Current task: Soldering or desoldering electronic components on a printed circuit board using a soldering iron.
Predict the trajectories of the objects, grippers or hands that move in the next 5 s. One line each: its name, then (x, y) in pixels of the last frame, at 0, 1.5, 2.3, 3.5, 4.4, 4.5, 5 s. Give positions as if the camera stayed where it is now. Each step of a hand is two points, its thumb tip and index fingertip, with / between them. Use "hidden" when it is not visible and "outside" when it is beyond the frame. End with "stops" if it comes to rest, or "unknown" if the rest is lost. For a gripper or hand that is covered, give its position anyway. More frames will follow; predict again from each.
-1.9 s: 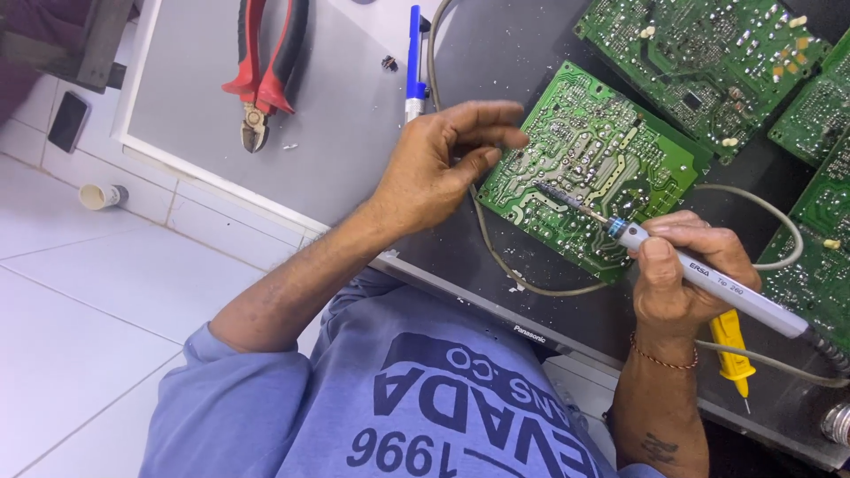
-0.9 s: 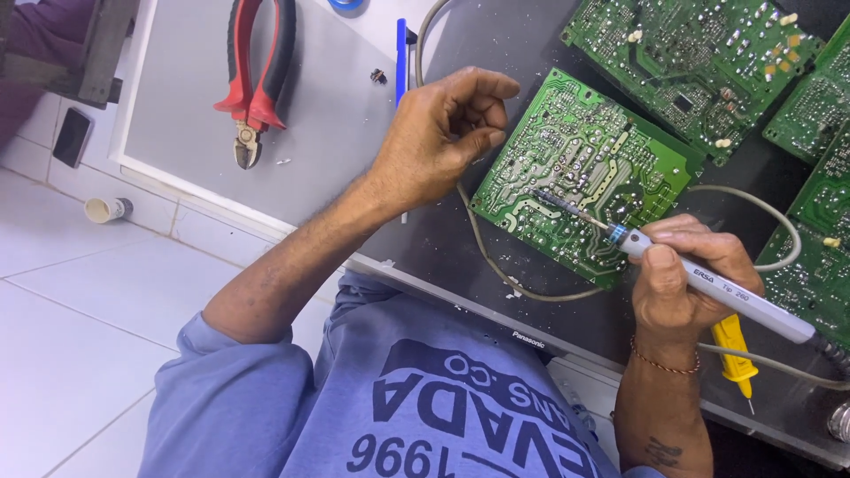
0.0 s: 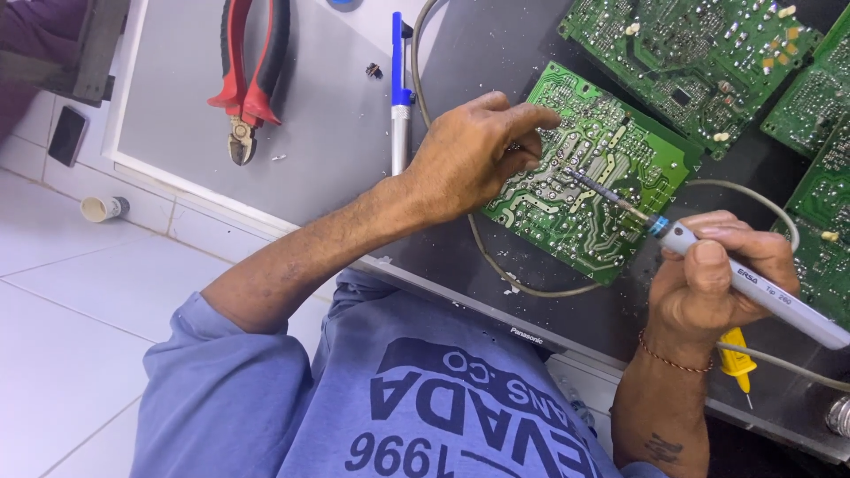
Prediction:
grey soldering iron: (726, 266) (681, 247) stops
left hand: (537, 157)/(554, 120) (543, 62)/(552, 19) (523, 54)/(526, 10) stops
right hand: (706, 240)/(713, 241) (658, 224)/(671, 224) stops

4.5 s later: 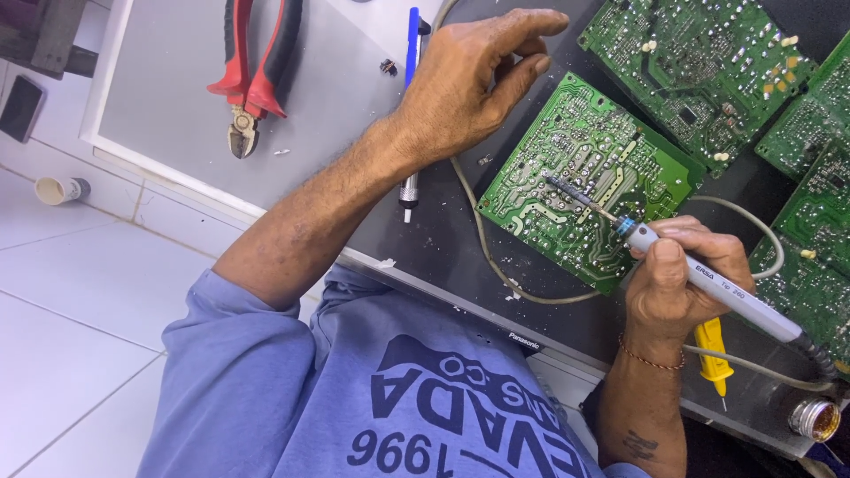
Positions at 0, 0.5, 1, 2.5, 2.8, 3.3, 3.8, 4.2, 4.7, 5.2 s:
grey soldering iron: (687, 266) (685, 263) (685, 265) (685, 263) (686, 261) (684, 264) (705, 244) stops
left hand: (547, 62)/(558, 20) (548, 65)/(560, 23) (549, 65)/(562, 25) (549, 110)/(566, 70) (544, 116)/(562, 75) (542, 119)/(561, 79) stops
right hand: (666, 241)/(675, 241) (666, 238)/(676, 238) (665, 240)/(676, 240) (664, 236)/(675, 238) (667, 238)/(675, 239) (660, 239)/(664, 234) (672, 218)/(677, 209) (675, 218)/(676, 215) stops

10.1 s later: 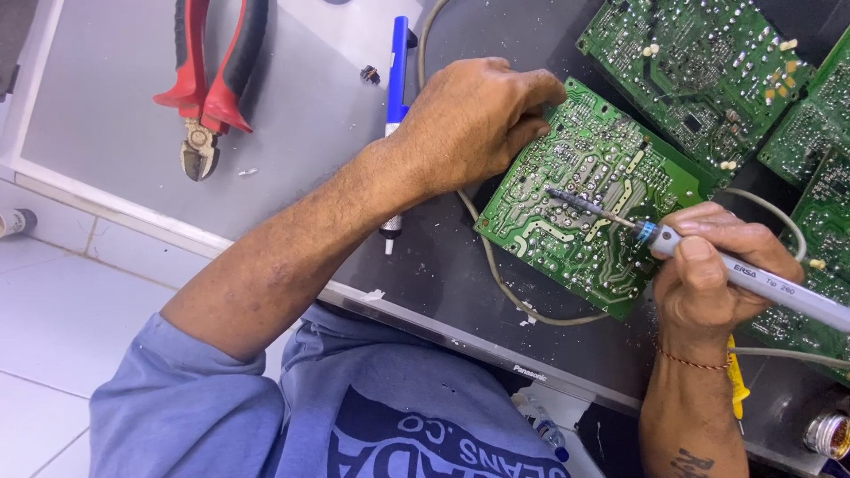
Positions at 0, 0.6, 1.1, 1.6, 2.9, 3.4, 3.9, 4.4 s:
right hand: (689, 240)/(691, 240) (691, 237)/(693, 236) (693, 237)/(695, 239) (694, 236)/(695, 238) (696, 237)/(696, 241) (695, 238)/(695, 240) (705, 247)/(704, 241) (692, 245)/(696, 246)

